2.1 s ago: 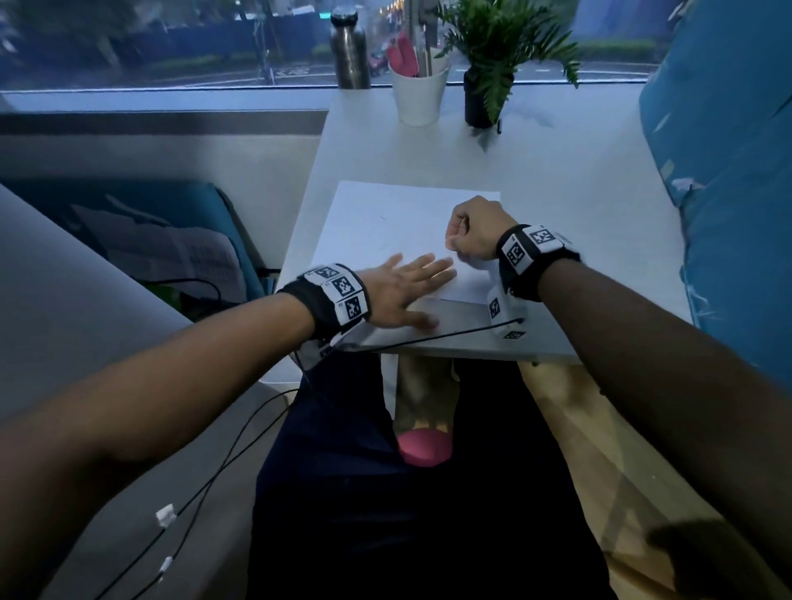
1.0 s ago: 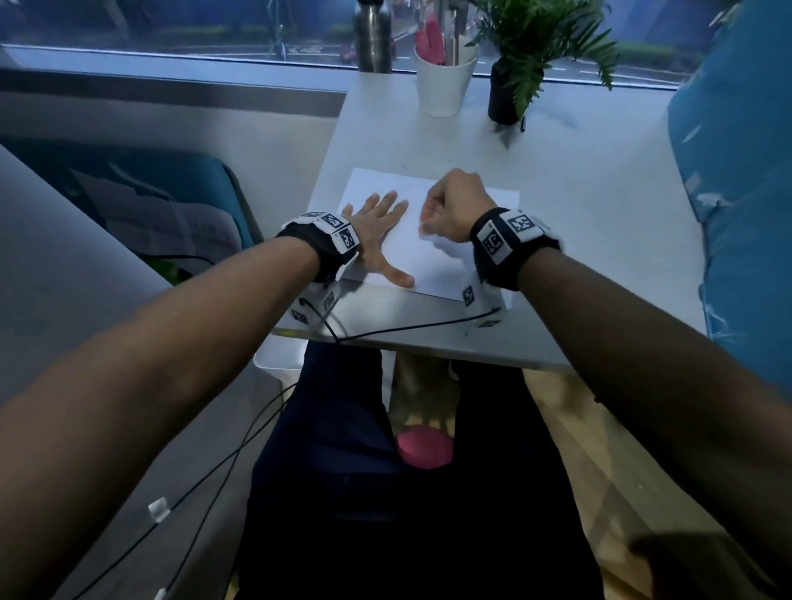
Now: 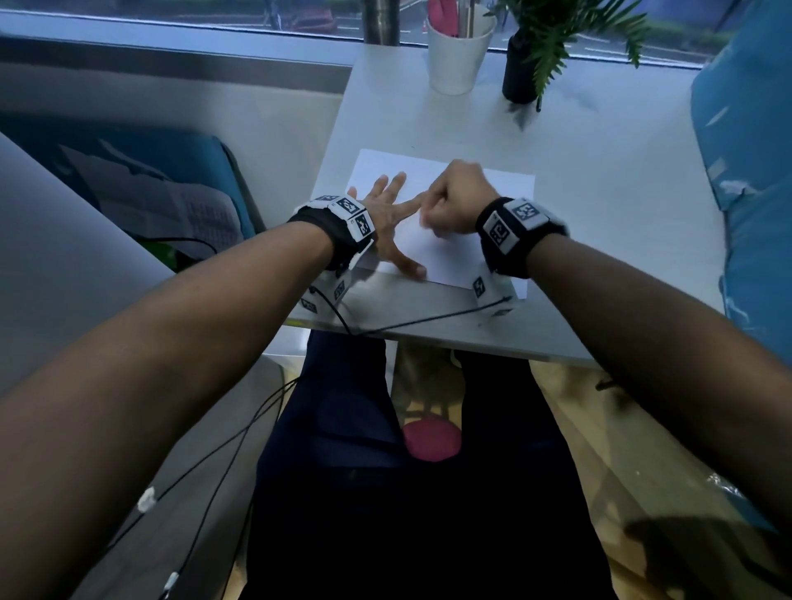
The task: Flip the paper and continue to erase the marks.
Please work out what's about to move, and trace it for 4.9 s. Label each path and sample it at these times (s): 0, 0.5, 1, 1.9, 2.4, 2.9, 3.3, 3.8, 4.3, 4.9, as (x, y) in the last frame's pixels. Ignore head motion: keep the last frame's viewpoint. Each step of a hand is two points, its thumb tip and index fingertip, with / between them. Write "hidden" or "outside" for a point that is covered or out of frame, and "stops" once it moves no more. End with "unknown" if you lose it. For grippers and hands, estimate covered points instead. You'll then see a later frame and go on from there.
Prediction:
left hand: (427, 281)/(432, 191) (429, 282)/(433, 193) (428, 283)/(432, 191) (425, 283)/(430, 189) (425, 282)/(430, 192) (424, 283)/(431, 193) (424, 284)/(431, 192) (402, 213)/(395, 177) (423, 260)/(411, 206) (448, 294)/(450, 201)
right hand: (428, 217)/(427, 225) (432, 223)/(431, 232) (434, 223)/(434, 232) (424, 228)/(422, 238) (431, 234)/(420, 241) (435, 241)/(430, 246) (431, 245)/(429, 251) (489, 235)/(493, 230) (489, 234)/(495, 230) (477, 240)/(475, 243)

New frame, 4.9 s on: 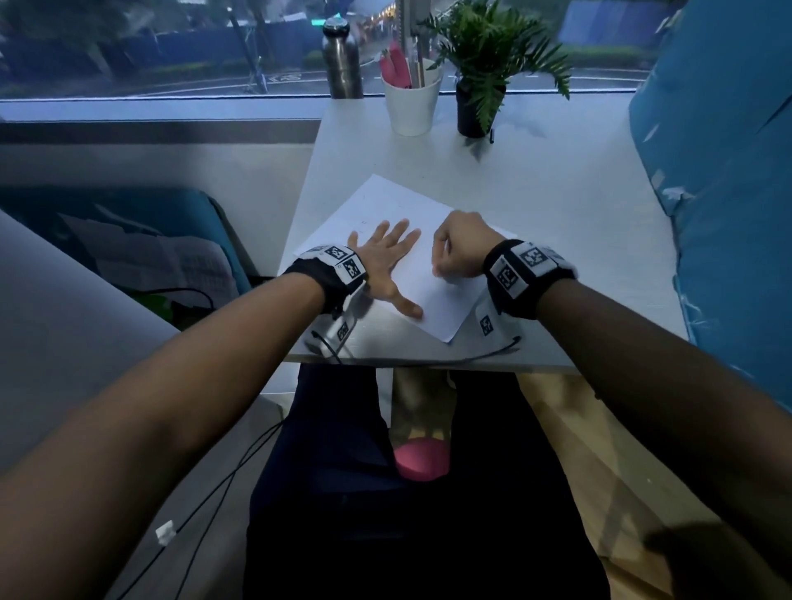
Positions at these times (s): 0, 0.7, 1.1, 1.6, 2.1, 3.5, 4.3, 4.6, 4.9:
left hand: (421, 317)/(416, 232) (421, 318)/(416, 229) (422, 319)/(418, 230) (421, 320)/(418, 230) (421, 319)/(414, 231) (376, 319)/(384, 236) stops
right hand: (442, 264)/(441, 267) (431, 248)/(427, 253) (430, 251)/(428, 256) (425, 263)/(421, 264) (409, 266)/(408, 271) (389, 250)/(388, 254) (390, 247)/(391, 251) (385, 264)/(387, 270) (393, 282)/(388, 293)

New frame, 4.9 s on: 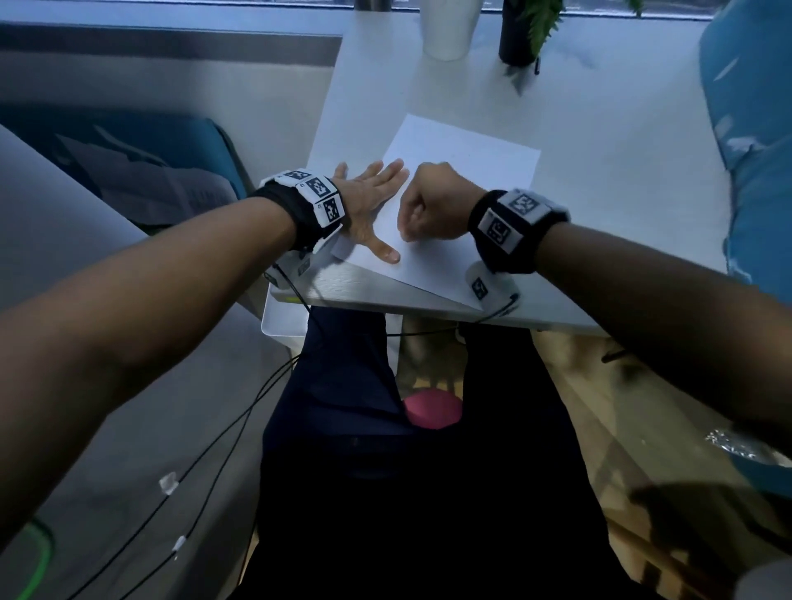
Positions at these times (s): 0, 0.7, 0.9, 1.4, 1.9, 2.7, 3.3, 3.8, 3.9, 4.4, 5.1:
white paper sheet: (437, 210) (438, 210) (435, 210) (434, 210) (431, 192) (431, 192) (431, 191) (429, 190) (429, 190) (433, 190) (433, 180)
left hand: (398, 264)/(404, 173) (397, 264)/(407, 174) (397, 265)/(409, 176) (396, 265)/(406, 172) (417, 239)/(382, 173) (429, 250)/(452, 180) (428, 253)/(461, 181) (426, 254)/(463, 181) (425, 254)/(462, 183) (430, 252)/(453, 172) (451, 242)/(445, 182)
right hand: (418, 225)/(412, 237) (424, 215)/(415, 227) (417, 213)/(404, 224) (424, 218)/(414, 229) (454, 216)/(451, 218) (473, 192)/(470, 194) (473, 199)/(476, 209) (476, 200)/(475, 208) (461, 214)/(462, 219) (503, 183)/(502, 180) (507, 160)/(513, 161)

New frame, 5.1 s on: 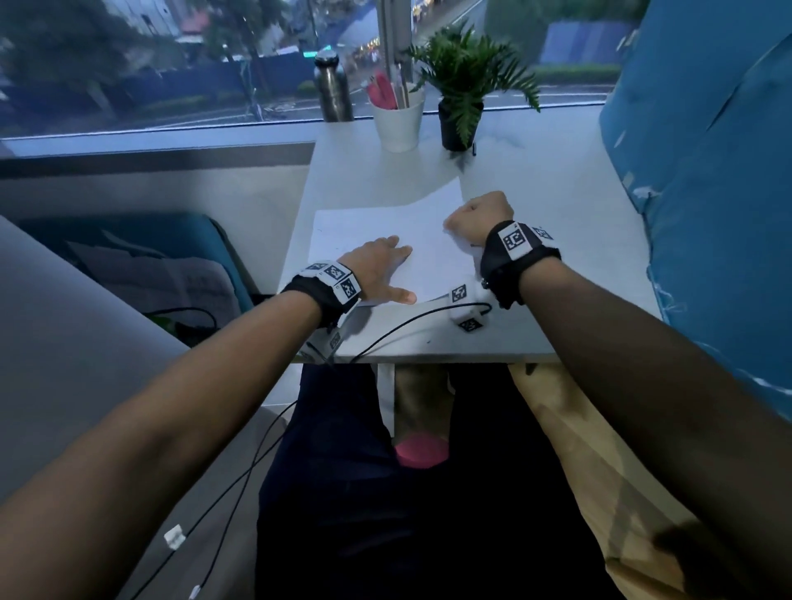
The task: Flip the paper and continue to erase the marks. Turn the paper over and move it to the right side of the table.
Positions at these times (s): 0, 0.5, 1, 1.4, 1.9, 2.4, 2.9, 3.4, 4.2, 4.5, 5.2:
white paper sheet: (396, 245) (412, 144) (396, 95) (403, 139) (390, 128) (372, 160) (347, 183) (354, 163) (395, 169) (397, 106) (353, 259)
left hand: (416, 294)/(406, 245) (342, 192)/(321, 169) (327, 168)/(295, 165) (320, 150)/(311, 148) (301, 123)/(299, 117) (295, 156)/(298, 145) (272, 152)/(275, 143) (271, 163)/(275, 161) (375, 104)/outside (353, 15)/(344, 10) (298, 284)/(271, 223)
right hand: (454, 223)/(461, 223) (478, 126)/(478, 120) (470, 84)/(474, 77) (488, 116)/(493, 105) (477, 120)/(482, 109) (471, 95)/(475, 89) (445, 203)/(449, 205) (437, 170)/(442, 165) (409, 110)/(404, 103) (413, 24)/(413, 19) (403, 270)/(399, 280)

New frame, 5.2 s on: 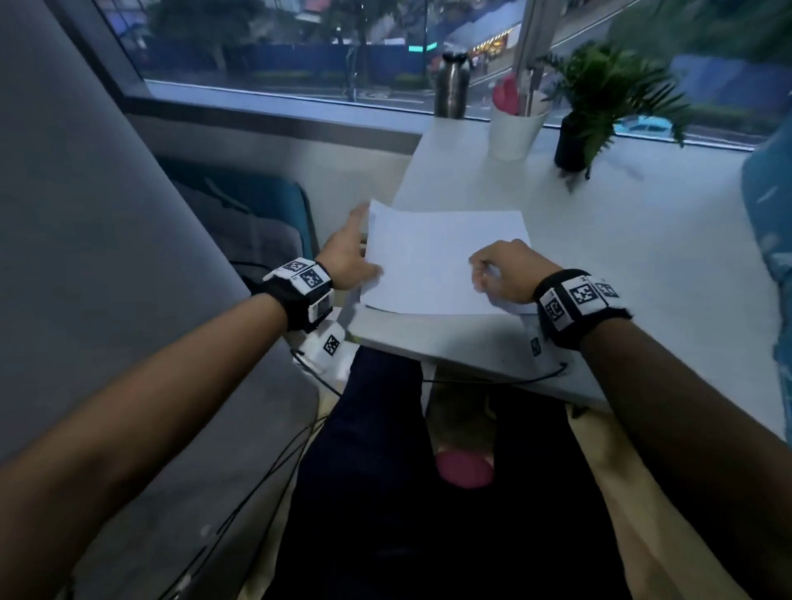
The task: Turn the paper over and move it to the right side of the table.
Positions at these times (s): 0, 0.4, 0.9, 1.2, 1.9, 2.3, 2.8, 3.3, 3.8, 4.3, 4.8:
white paper sheet: (443, 260) (445, 263) (448, 264) (448, 265) (445, 266) (444, 263) (465, 180) (509, 136) (599, 151) (677, 254) (704, 281)
left hand: (383, 271)/(372, 206) (398, 305)/(402, 250) (400, 313)/(407, 254) (400, 315)/(404, 254) (398, 317)/(399, 253) (389, 242)/(371, 243) (385, 149)/(381, 146) (425, 158)/(418, 149) (510, 184)/(498, 188) (651, 304)/(655, 310) (647, 303)/(621, 301)
right hand: (492, 282)/(485, 292) (464, 268)/(455, 275) (413, 269)/(407, 279) (410, 274)/(409, 276) (448, 251)/(454, 246) (478, 269)/(480, 266) (544, 184)/(548, 185) (594, 133)/(602, 127) (709, 125)/(705, 122) (663, 270)/(662, 277) (669, 317)/(686, 289)

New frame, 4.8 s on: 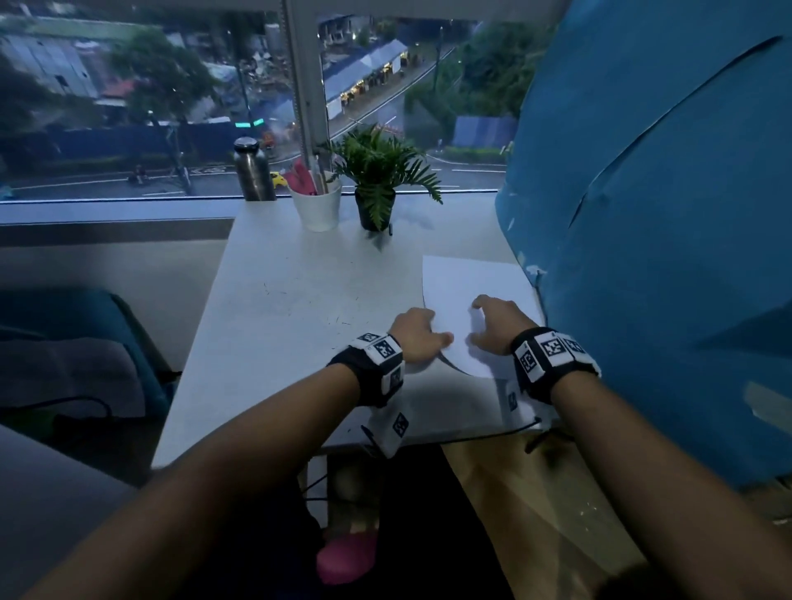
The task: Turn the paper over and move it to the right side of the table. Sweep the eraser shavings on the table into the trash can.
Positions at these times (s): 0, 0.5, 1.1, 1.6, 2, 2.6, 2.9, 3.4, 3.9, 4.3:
left hand: (449, 334)/(434, 336) (454, 365)/(446, 317) (425, 417)/(441, 370) (389, 383)/(390, 338) (356, 409)/(371, 366) (323, 451)/(359, 413) (329, 405)/(350, 353) (330, 374)/(326, 326) (323, 368)/(326, 321) (383, 376)/(386, 333)
right hand: (471, 338)/(477, 311) (471, 363)/(477, 324) (471, 366)/(473, 328) (467, 371)/(464, 338) (442, 389)/(450, 361) stops

